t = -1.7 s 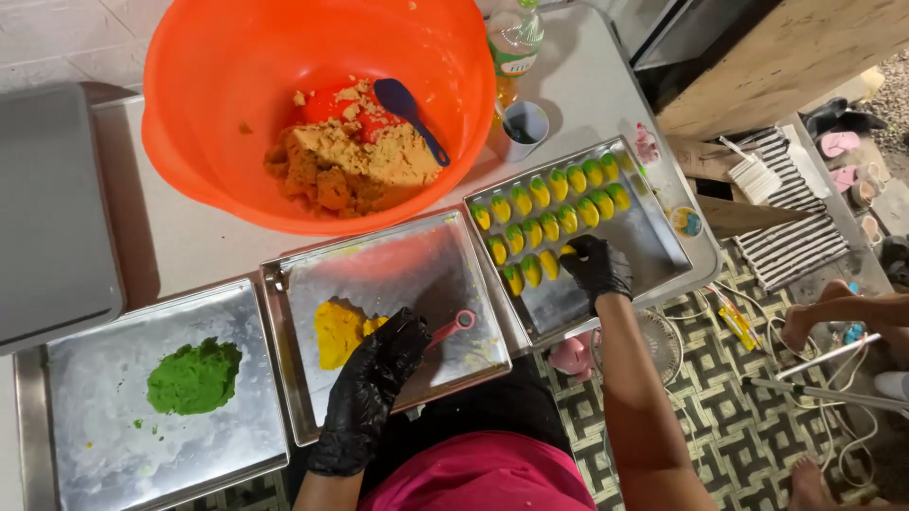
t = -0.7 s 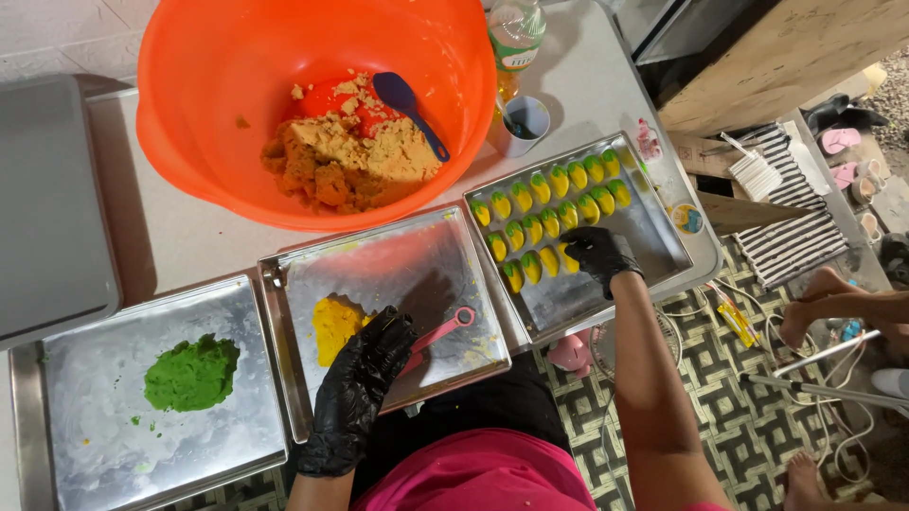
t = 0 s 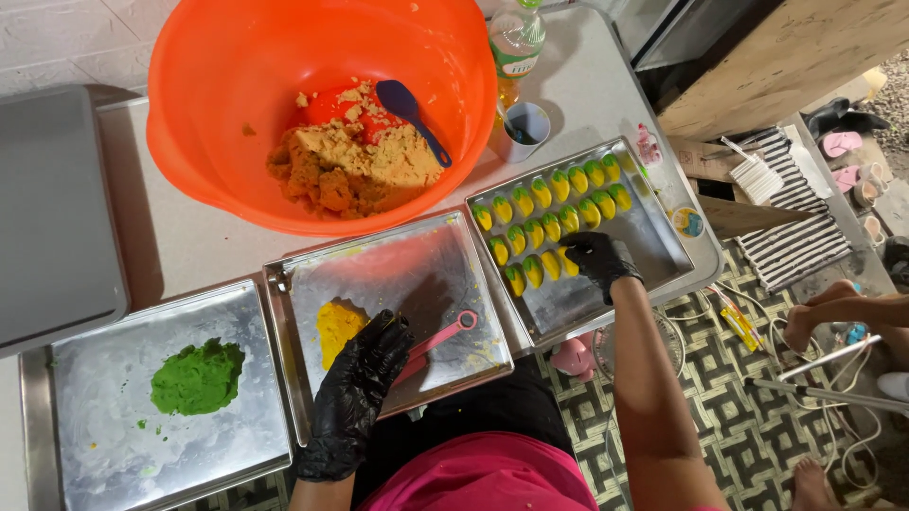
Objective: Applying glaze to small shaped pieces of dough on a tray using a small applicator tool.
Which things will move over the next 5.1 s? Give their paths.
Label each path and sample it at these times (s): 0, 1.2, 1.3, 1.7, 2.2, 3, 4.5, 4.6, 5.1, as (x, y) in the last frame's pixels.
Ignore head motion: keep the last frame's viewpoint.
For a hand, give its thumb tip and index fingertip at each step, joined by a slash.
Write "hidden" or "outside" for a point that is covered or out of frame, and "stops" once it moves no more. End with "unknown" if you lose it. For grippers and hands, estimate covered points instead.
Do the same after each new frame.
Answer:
small blue silicone brush with clear handle: (507, 122) (514, 116) (527, 115) (561, 107) (578, 107) (564, 114) (524, 215) (515, 217) (510, 219)
left hand: (354, 342)/(383, 319) (303, 356)/(332, 329) (309, 352)/(338, 326) (319, 338)/(346, 316) (323, 340)/(349, 320) (325, 343)/(352, 319) (326, 347)/(354, 324) (325, 347)/(353, 323) (332, 342)/(359, 320)
right hand: (568, 250)/(561, 240) (518, 101)/(514, 105) (541, 94)/(528, 97) (597, 74)/(590, 77) (617, 75)/(615, 73) (584, 101)/(586, 97) (532, 216)/(535, 211) (522, 221)/(520, 214) (524, 234)/(522, 223)

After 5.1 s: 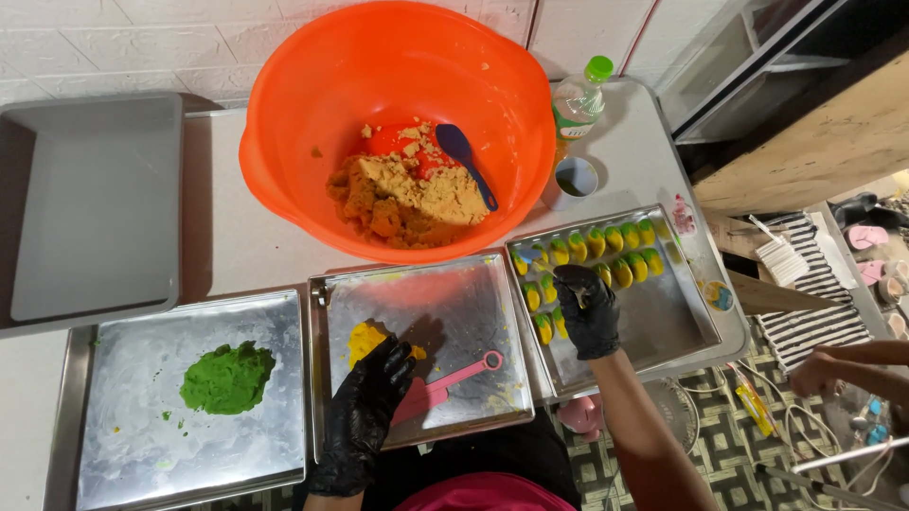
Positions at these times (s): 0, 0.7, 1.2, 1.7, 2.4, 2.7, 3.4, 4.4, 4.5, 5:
small blue silicone brush with clear handle: (547, 265) (539, 264) (538, 262) (535, 267) (544, 266) (540, 280) (569, 269) (563, 253) (555, 258) (594, 174)
right hand: (561, 282)/(560, 271) (554, 272)/(550, 263) (551, 265)/(549, 257) (550, 268)/(548, 262) (560, 278)/(559, 269) (555, 291)/(557, 282) (584, 280)/(591, 278) (575, 255)/(578, 251) (570, 260)/(571, 255) (614, 173)/(617, 173)

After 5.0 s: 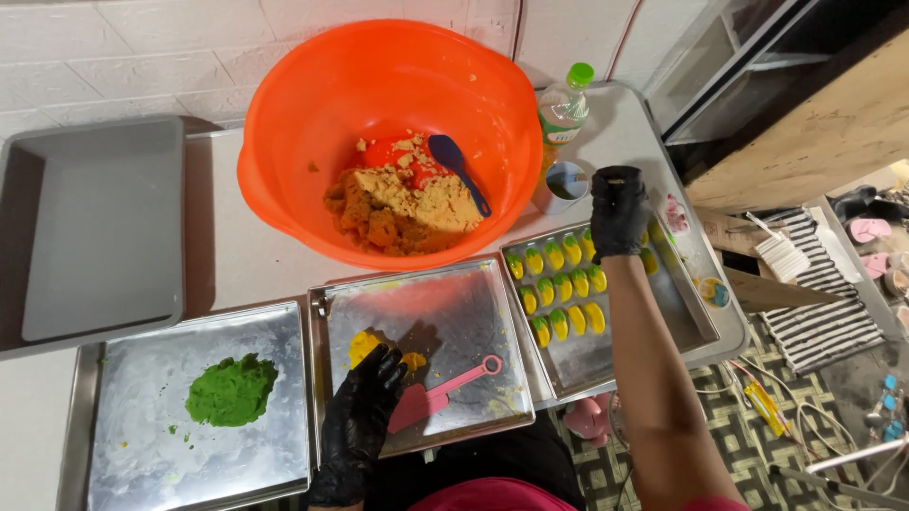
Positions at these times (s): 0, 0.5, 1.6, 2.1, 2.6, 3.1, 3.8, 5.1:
small blue silicone brush with clear handle: (582, 177) (567, 176) (581, 209) (560, 273) (556, 277) (569, 176) (580, 187) (571, 264)
left hand: (358, 369)/(380, 348) (344, 378)/(367, 355) (338, 384)/(363, 361) (349, 381)/(373, 359) (346, 383)/(370, 359) (339, 387)/(363, 362) (345, 455)/(368, 426) (351, 373)/(374, 353)
right hand: (602, 175)/(605, 175) (577, 168)/(577, 163) (610, 215)/(604, 208) (578, 282)/(575, 271) (571, 286)/(568, 274) (583, 179)/(582, 171) (595, 203)/(594, 193) (583, 261)/(584, 256)

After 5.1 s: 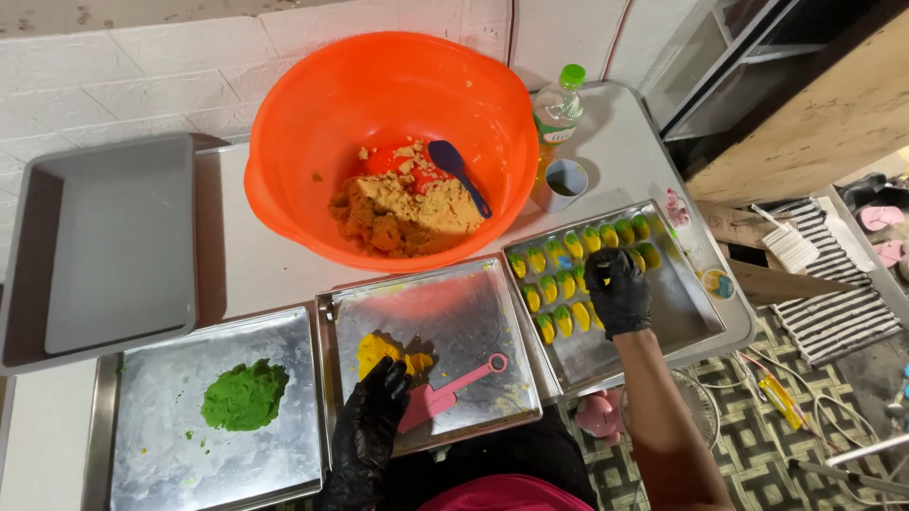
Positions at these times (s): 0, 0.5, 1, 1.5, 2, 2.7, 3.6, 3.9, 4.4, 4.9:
small blue silicone brush with clear handle: (581, 264) (588, 259) (589, 261) (590, 265) (592, 254) (566, 167) (600, 234) (595, 248) (593, 234) (594, 236)
left hand: (365, 381)/(387, 360) (363, 383)/(388, 362) (385, 380)/(403, 363) (380, 383)/(401, 365) (376, 382)/(398, 365) (363, 387)/(386, 369) (383, 377)/(402, 358) (382, 364)/(401, 347) (373, 373)/(396, 355) (375, 371)/(396, 354)
right hand: (592, 261)/(594, 255) (595, 255)/(599, 253) (602, 256)/(604, 249) (600, 260)/(602, 254) (603, 253)/(603, 249) (571, 166)/(570, 160) (617, 238)/(618, 231) (610, 251)/(611, 246) (605, 237)/(608, 236) (601, 238)/(603, 236)

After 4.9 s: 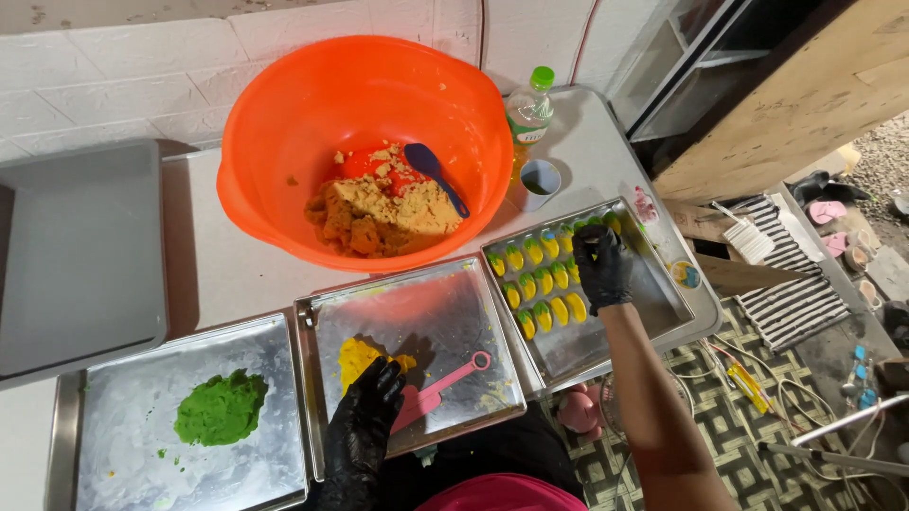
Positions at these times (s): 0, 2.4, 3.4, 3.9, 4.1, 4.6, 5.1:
small blue silicone brush with clear handle: (574, 234) (583, 175) (596, 189) (595, 225) (607, 230) (596, 217) (559, 169)
left hand: (359, 379)/(381, 360) (364, 466)/(385, 439) unknown
right hand: (580, 236)/(583, 234) (610, 174)/(613, 169) (654, 197)/(639, 189) (634, 207)/(635, 215) (638, 208)/(637, 216) (628, 200)/(626, 202) (579, 167)/(575, 157)

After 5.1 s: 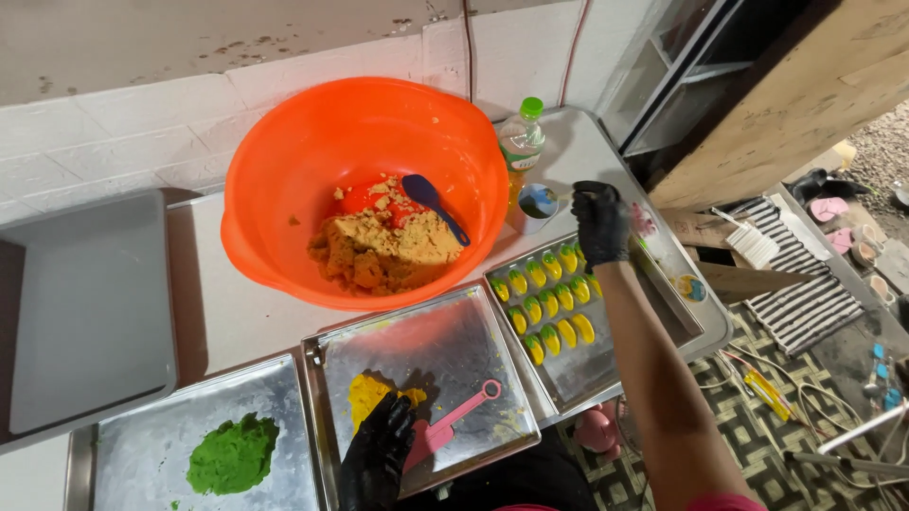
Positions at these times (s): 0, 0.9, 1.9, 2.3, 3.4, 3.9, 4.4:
small blue silicone brush with clear handle: (564, 197) (584, 214) (618, 258) (631, 264) (628, 268) (620, 260) (603, 221)
left hand: (369, 420)/(389, 400) (388, 409)/(407, 390) (410, 416)/(429, 399) (412, 422)/(424, 402) (393, 435)/(413, 414) unknown
right hand: (583, 195)/(579, 185) (614, 221)/(611, 213) (660, 252)/(660, 249) (673, 259)/(675, 257) (667, 263)/(666, 255) (650, 262)/(652, 251) (634, 228)/(636, 218)

